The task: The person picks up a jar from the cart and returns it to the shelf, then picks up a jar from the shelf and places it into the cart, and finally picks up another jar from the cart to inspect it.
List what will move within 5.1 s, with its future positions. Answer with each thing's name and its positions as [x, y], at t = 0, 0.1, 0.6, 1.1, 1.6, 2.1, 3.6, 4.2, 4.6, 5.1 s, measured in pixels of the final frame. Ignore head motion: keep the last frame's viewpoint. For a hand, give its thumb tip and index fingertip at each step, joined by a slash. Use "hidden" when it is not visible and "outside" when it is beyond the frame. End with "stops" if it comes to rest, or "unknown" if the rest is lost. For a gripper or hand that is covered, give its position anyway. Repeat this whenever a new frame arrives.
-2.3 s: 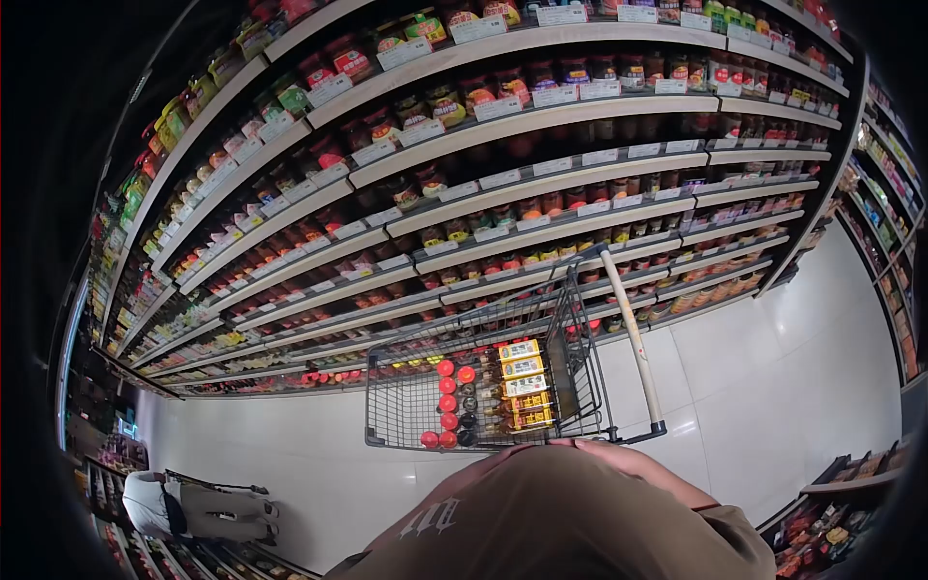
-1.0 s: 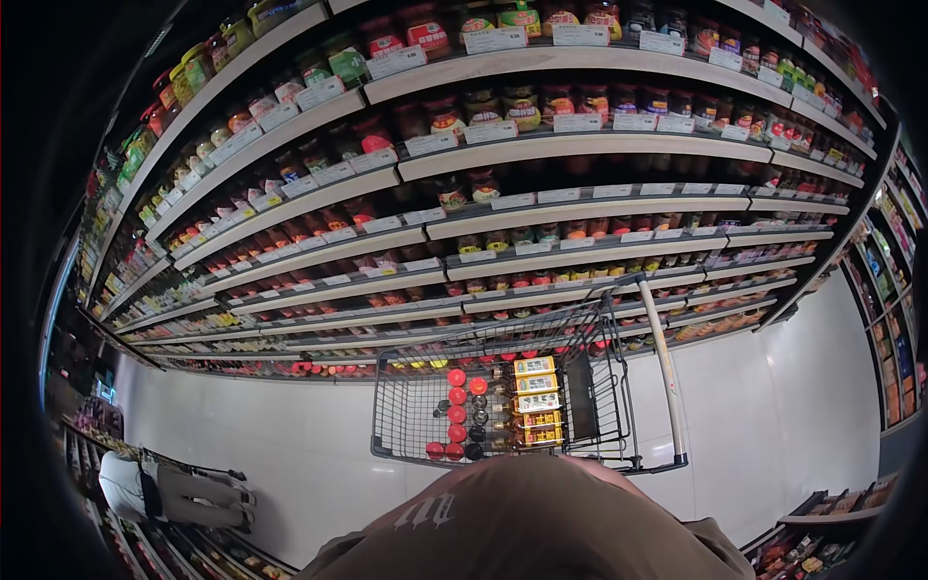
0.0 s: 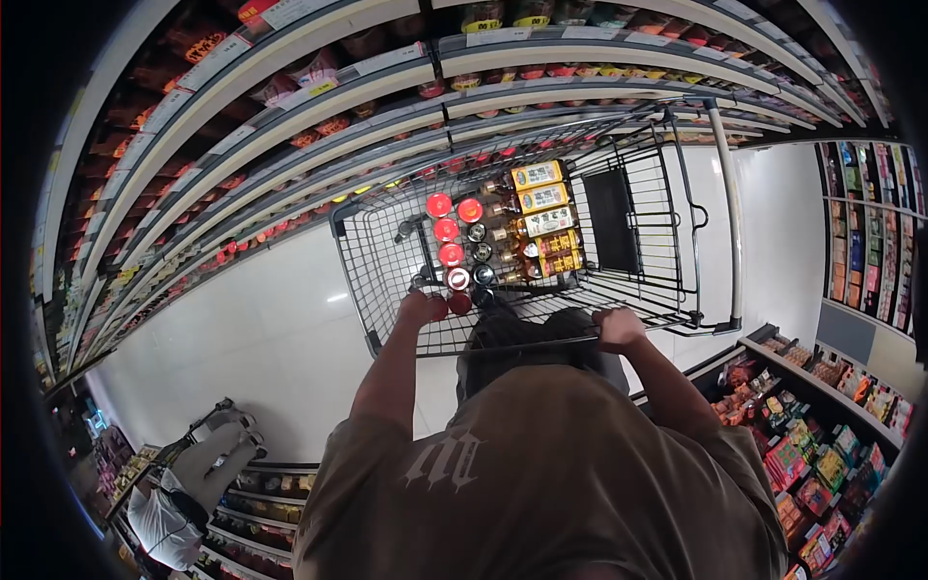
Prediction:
red-lidded dark sauce jar with pale and purple label: [436, 304] [436, 306] [442, 298] [428, 281] [487, 288] [539, 319] [674, 345] [637, 373] [638, 376] [638, 360]
left hand: [442, 304]/[425, 305] [442, 307]/[423, 304] [452, 309]/[437, 296] [425, 275]/[429, 276] [458, 294]/[485, 258] [538, 322]/[535, 287] [679, 344]/[679, 322] [653, 377]/[645, 350] [639, 396]/[661, 358] [661, 404]/[644, 352]
right hand: [594, 335]/[603, 327] [591, 334]/[603, 326] [589, 334]/[602, 326] [588, 334]/[601, 327] [601, 337]/[601, 325] [586, 353]/[593, 314] [681, 382]/[688, 341] [665, 360]/[658, 359] [666, 358]/[658, 359] [658, 391]/[657, 348]

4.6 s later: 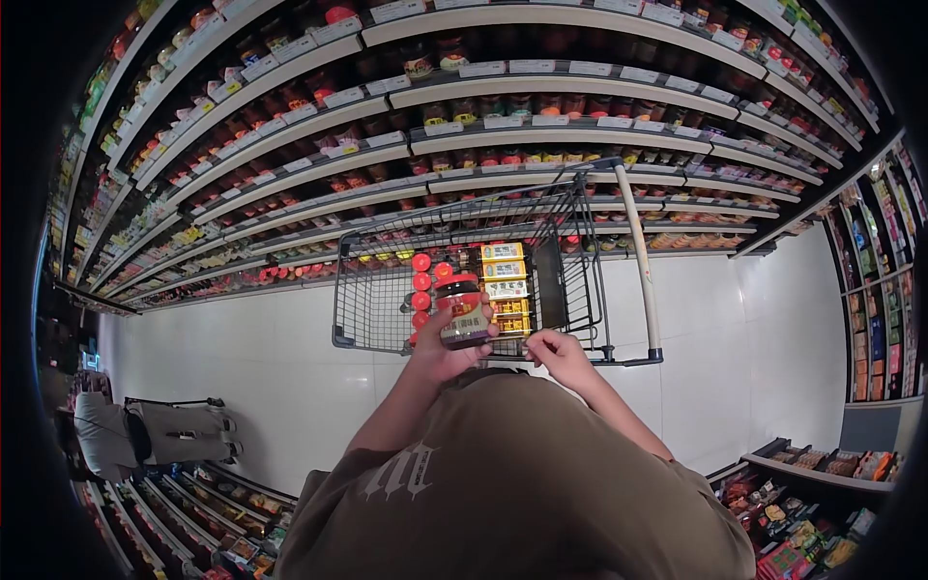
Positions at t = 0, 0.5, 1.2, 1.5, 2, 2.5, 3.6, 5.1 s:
red-lidded dark sauce jar with pale and purple label: [463, 310] [483, 318] [488, 214] [535, 71] [538, 46] [514, 48] [499, 47] hidden
left hand: [444, 306]/[483, 298] [490, 349]/[484, 308] [410, 318]/[406, 309] [395, 357]/[383, 340] [400, 358]/[381, 343] [396, 355]/[378, 342] [399, 368]/[380, 349] [414, 397]/[401, 371]
right hand: [530, 343]/[527, 349] [493, 342]/[497, 307] [471, 206]/[483, 200] [505, 61]/[530, 56] [490, 40]/[534, 33] [477, 47]/[503, 59] [529, 329]/[546, 338] [542, 371]/[564, 363]

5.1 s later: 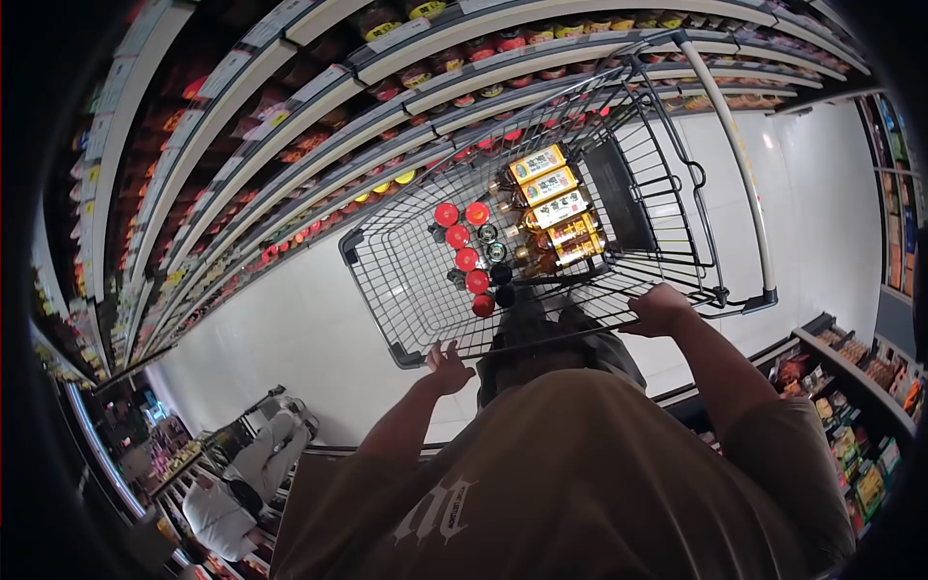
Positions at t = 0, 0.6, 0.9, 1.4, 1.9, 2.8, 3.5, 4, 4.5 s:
red-lidded chili sauce jar with tan label: [447, 215] [447, 215] [451, 215] [452, 216] [439, 218] [462, 249] [500, 305] [537, 316] [538, 324]
left hand: [477, 373]/[453, 342] [460, 239]/[435, 241] [457, 204]/[441, 223] [462, 213]/[440, 220] [440, 216]/[435, 217] [451, 230]/[456, 243] [506, 282]/[491, 295] [548, 302]/[540, 311] [556, 303]/[542, 308]

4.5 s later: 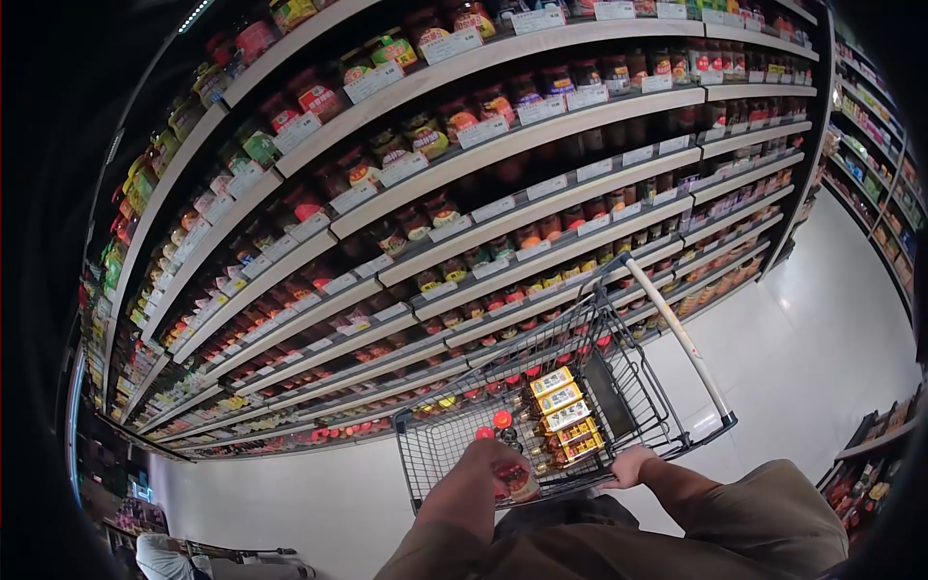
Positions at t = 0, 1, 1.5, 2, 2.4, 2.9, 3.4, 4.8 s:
red-lidded chili sauce jar with tan label: [513, 478] [512, 477] [502, 462] [513, 461] [540, 459] [521, 473] [475, 483] [493, 420]
left hand: [530, 467]/[522, 474] [525, 470]/[518, 474] [515, 455]/[507, 458] [524, 458]/[512, 461] [550, 461]/[538, 462] [532, 485]/[521, 481] [489, 486]/[470, 484] [501, 418]/[477, 416]
right hand: [600, 491]/[627, 477] [603, 485]/[622, 471] [608, 486]/[625, 472] [612, 485]/[629, 472] [611, 483]/[628, 473] [611, 486]/[632, 474] [609, 484]/[630, 474] [622, 483]/[640, 474]

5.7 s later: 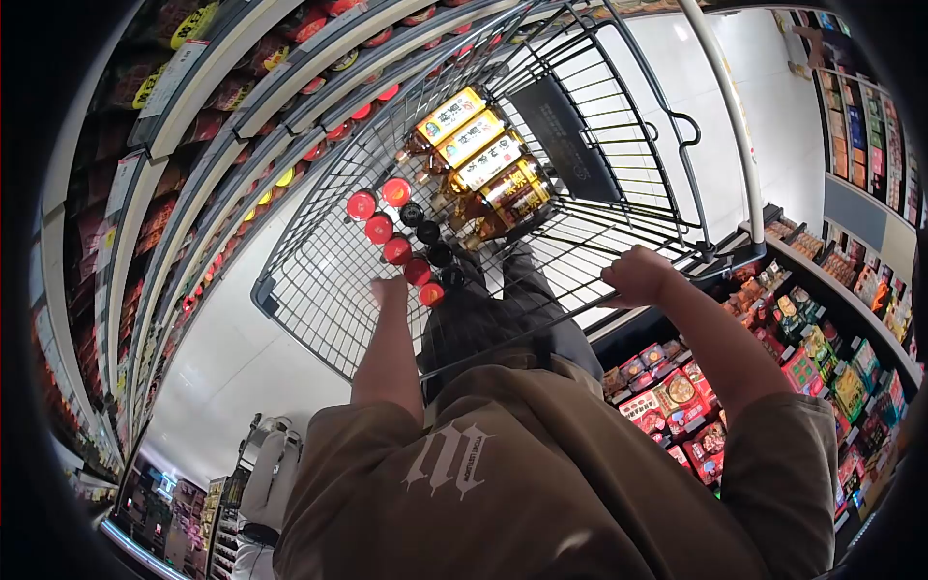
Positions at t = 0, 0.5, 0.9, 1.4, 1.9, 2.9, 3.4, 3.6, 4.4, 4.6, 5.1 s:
red-lidded sauce jar with black and orange label: [431, 294] [433, 287] [431, 287] [459, 352] [670, 529] [682, 524] [656, 516] [661, 548] outside outside outside
left hand: [397, 276]/[381, 282] [438, 273]/[427, 288] [434, 276]/[427, 293] [414, 303]/[430, 296] [581, 439]/[587, 390] [603, 458]/[601, 406] [588, 456]/[615, 381] [546, 461]/[559, 393] [380, 507]/[345, 428] [360, 492]/[336, 423] [334, 488]/[343, 440]
right hand: [604, 306]/[622, 281] [604, 304]/[622, 280] [605, 302]/[622, 277] [605, 304]/[621, 276] [607, 309]/[626, 276] [616, 311]/[572, 330] [612, 366]/[562, 366] [634, 397]/[608, 359] [427, 495]/[458, 495] [409, 486]/[440, 455] [393, 497]/[384, 445]

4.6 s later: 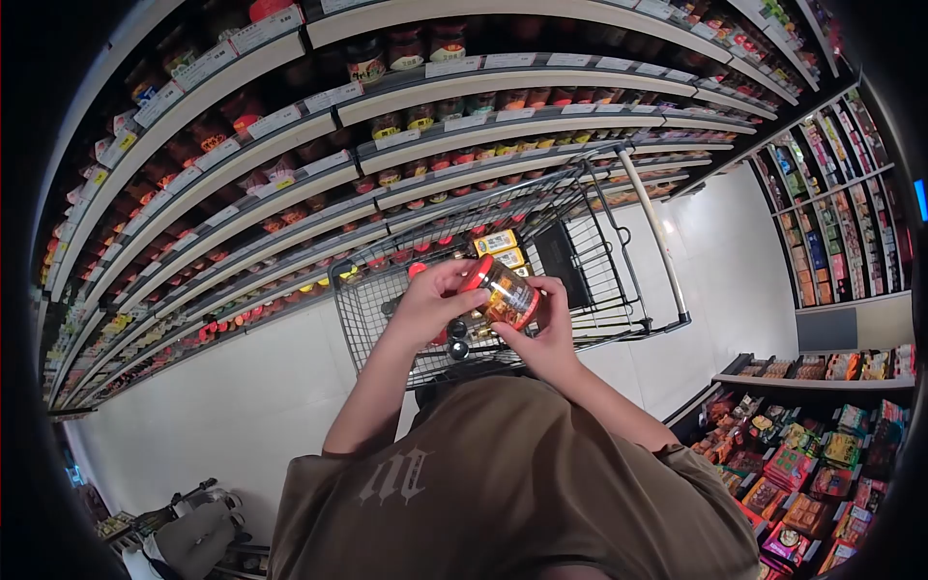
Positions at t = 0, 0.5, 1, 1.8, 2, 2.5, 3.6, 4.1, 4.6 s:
red-lidded sauce jar with black and orange label: [502, 293] [485, 305] [540, 301] [646, 283] [648, 283] [591, 324] [441, 345] [439, 350] [438, 354]
left hand: [484, 295]/[483, 266] [471, 289]/[472, 289] [525, 281]/[516, 295] [638, 264]/[625, 272] [642, 266]/[625, 266] [586, 318]/[574, 313] [450, 345]/[422, 342] [451, 357]/[425, 343] [454, 358]/[422, 347]
right hand: [495, 329]/[528, 279] [476, 349]/[500, 283] [536, 328]/[538, 286] [644, 306]/[646, 270] [649, 305]/[650, 271] [601, 327]/[588, 297] [577, 355]/[589, 340] stops

